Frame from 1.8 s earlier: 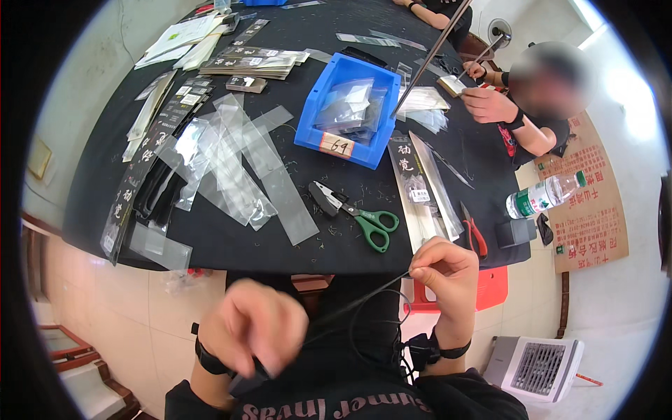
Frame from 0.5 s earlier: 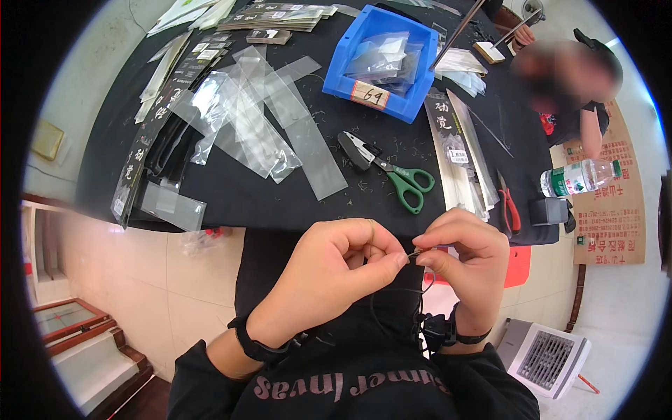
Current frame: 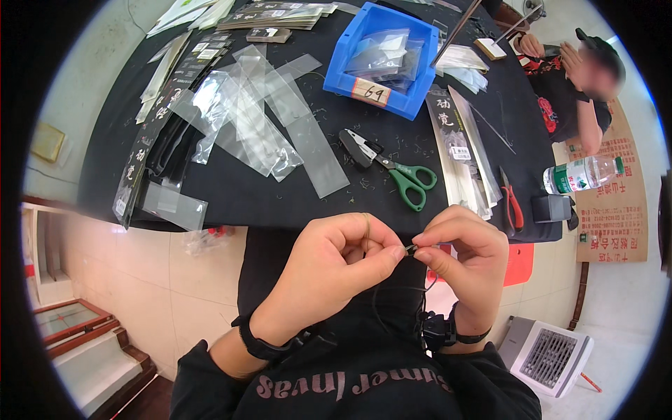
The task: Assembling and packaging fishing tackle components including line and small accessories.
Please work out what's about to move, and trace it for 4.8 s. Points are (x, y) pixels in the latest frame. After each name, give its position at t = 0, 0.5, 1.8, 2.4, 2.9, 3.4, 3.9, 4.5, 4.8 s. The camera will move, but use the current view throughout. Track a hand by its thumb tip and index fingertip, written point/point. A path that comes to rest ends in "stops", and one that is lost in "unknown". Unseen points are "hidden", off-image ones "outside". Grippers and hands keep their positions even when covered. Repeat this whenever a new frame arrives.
bunch of green fishing line with small hooks: (410, 249) (408, 251) (386, 242) (383, 239) (384, 240) (385, 249) (382, 275) (381, 252) (380, 263)
left hand: (398, 254)/(395, 252) (395, 259)/(393, 254) (375, 244)/(371, 246) (374, 242)/(371, 243) (374, 246)/(372, 245) (375, 253)/(377, 262) (373, 272)/(369, 286) (373, 255)/(367, 262) (376, 260)/(370, 268)
right hand: (412, 257)/(419, 237) (418, 239)/(415, 247) (398, 247)/(400, 240) (397, 238)/(392, 241) (395, 238)/(389, 243) (399, 251)/(403, 248) (390, 274)/(399, 270) (398, 253)/(404, 245) (390, 261)/(400, 254)

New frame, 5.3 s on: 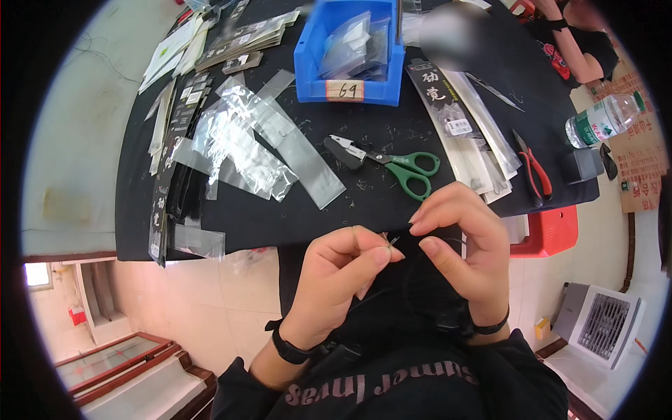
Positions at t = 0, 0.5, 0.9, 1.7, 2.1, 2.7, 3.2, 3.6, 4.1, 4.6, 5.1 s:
bunch of green fishing line with small hooks: (392, 243) (399, 254) (399, 253) (409, 259) (408, 263) (404, 254) (407, 253) (407, 259) stops
left hand: (381, 248)/(389, 255) (390, 258)/(397, 263) (391, 256)/(398, 260) (397, 263)/(401, 269) (393, 268)/(398, 275) (395, 260)/(403, 267) (399, 260)/(402, 260) (396, 261)/(399, 269) (405, 261)/(408, 267) (398, 259)/(407, 264) (404, 265)/(412, 269)
right hand: (423, 240)/(424, 228) (412, 252)/(412, 238) (410, 255)/(418, 246) (415, 249)/(411, 239) (408, 260)/(410, 247) (415, 259)/(415, 252) (422, 257)/(422, 250) (410, 261)/(410, 243) (414, 251)/(417, 248) (412, 253)/(416, 243) (411, 257)/(420, 245)

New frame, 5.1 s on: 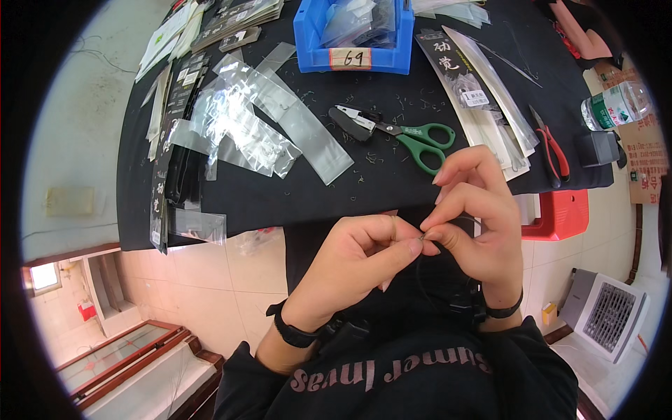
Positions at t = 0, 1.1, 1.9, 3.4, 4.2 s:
left hand: (417, 242)/(425, 247) (415, 252)/(420, 258) (413, 246)/(419, 257) (413, 248)/(414, 253) (403, 251)/(393, 259)
right hand: (424, 234)/(434, 220) (430, 251)/(437, 232) (431, 240)/(431, 228) (439, 232)/(439, 226) (438, 228)/(429, 217)

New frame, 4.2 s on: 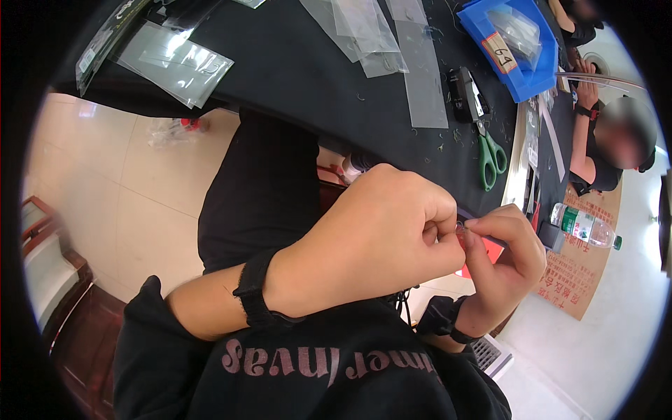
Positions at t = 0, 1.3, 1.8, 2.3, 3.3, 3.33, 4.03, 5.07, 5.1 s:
bunch of green fishing line with small hooks: (460, 229) (460, 252) (462, 255) (458, 245) (444, 238) (445, 238) (453, 239) (452, 254) (451, 255)
left hand: (445, 242)/(428, 244) (444, 261)/(444, 270) (443, 267)/(439, 274) (438, 258)/(435, 270) (435, 244)/(427, 256) (437, 244)/(429, 257) (447, 246)/(439, 256) (446, 256)/(439, 268) (445, 257)/(439, 269)
right hand: (466, 233)/(477, 223) (450, 251)/(465, 238) (451, 256)/(467, 244) (450, 261)/(467, 232) (445, 234)/(455, 224) (444, 234)/(455, 225) (448, 234)/(460, 228) (445, 251)/(463, 241) (442, 252)/(462, 242)

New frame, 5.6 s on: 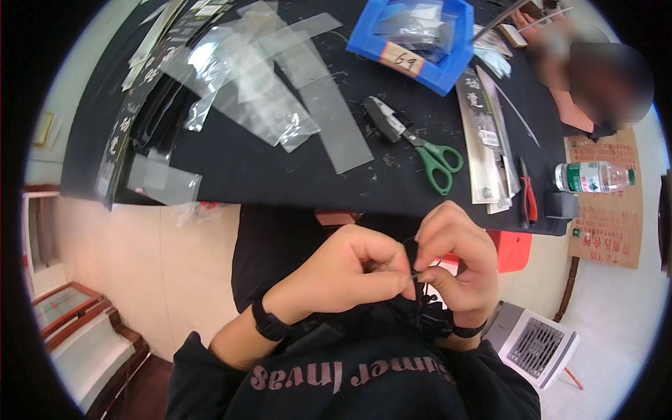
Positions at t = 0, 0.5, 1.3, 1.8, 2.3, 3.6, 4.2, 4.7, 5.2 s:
bunch of green fishing line with small hooks: (415, 276) (359, 170) (376, 172) (388, 182) (394, 182) (393, 184) (393, 199) stops
red-handled pliers: (528, 193) (528, 193) (546, 203) (433, 205) (446, 208) (428, 206) (425, 232) (437, 236) (437, 237)
left hand: (402, 281)/(395, 291) (351, 181)/(353, 192) (362, 181)/(365, 189) (367, 197)/(366, 204) (369, 199)/(365, 204) (369, 201)/(366, 204) (373, 214)/(371, 208) stops
right hand: (412, 278)/(422, 260) (537, 206)/(541, 203) (527, 230)/(531, 219) (443, 249)/(457, 228) (443, 255)/(452, 233) (431, 252)/(447, 234) (463, 237)/(456, 262) (466, 224)/(471, 247) (459, 218)/(466, 249)

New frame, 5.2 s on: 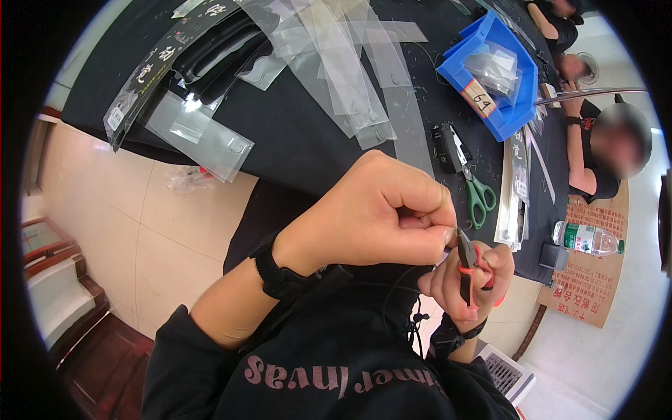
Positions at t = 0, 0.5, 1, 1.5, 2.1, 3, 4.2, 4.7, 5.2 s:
bunch of green fishing line with small hooks: (456, 229) (457, 231) (461, 210) (452, 200) (444, 186) (459, 235) (446, 276) (448, 283) (449, 284)
red-handled pliers: (470, 266) (472, 267) (473, 277) (483, 260) (540, 231) (546, 246) stops
left hand: (431, 235)/(435, 232) (432, 236)/(436, 234) (439, 217)/(438, 222) (439, 204)/(435, 212) (430, 191)/(433, 200) (452, 239)/(453, 252) (441, 279)/(433, 288) (444, 284)/(435, 293) (445, 286)/(439, 293)
right hand: (493, 253)/(488, 280) (490, 252)/(488, 279) (503, 269)/(493, 298) (505, 296)/(476, 303) (527, 251)/(523, 253) (454, 270)/(469, 256) (454, 285)/(465, 272) (451, 293)/(458, 279) (451, 291)/(466, 282)

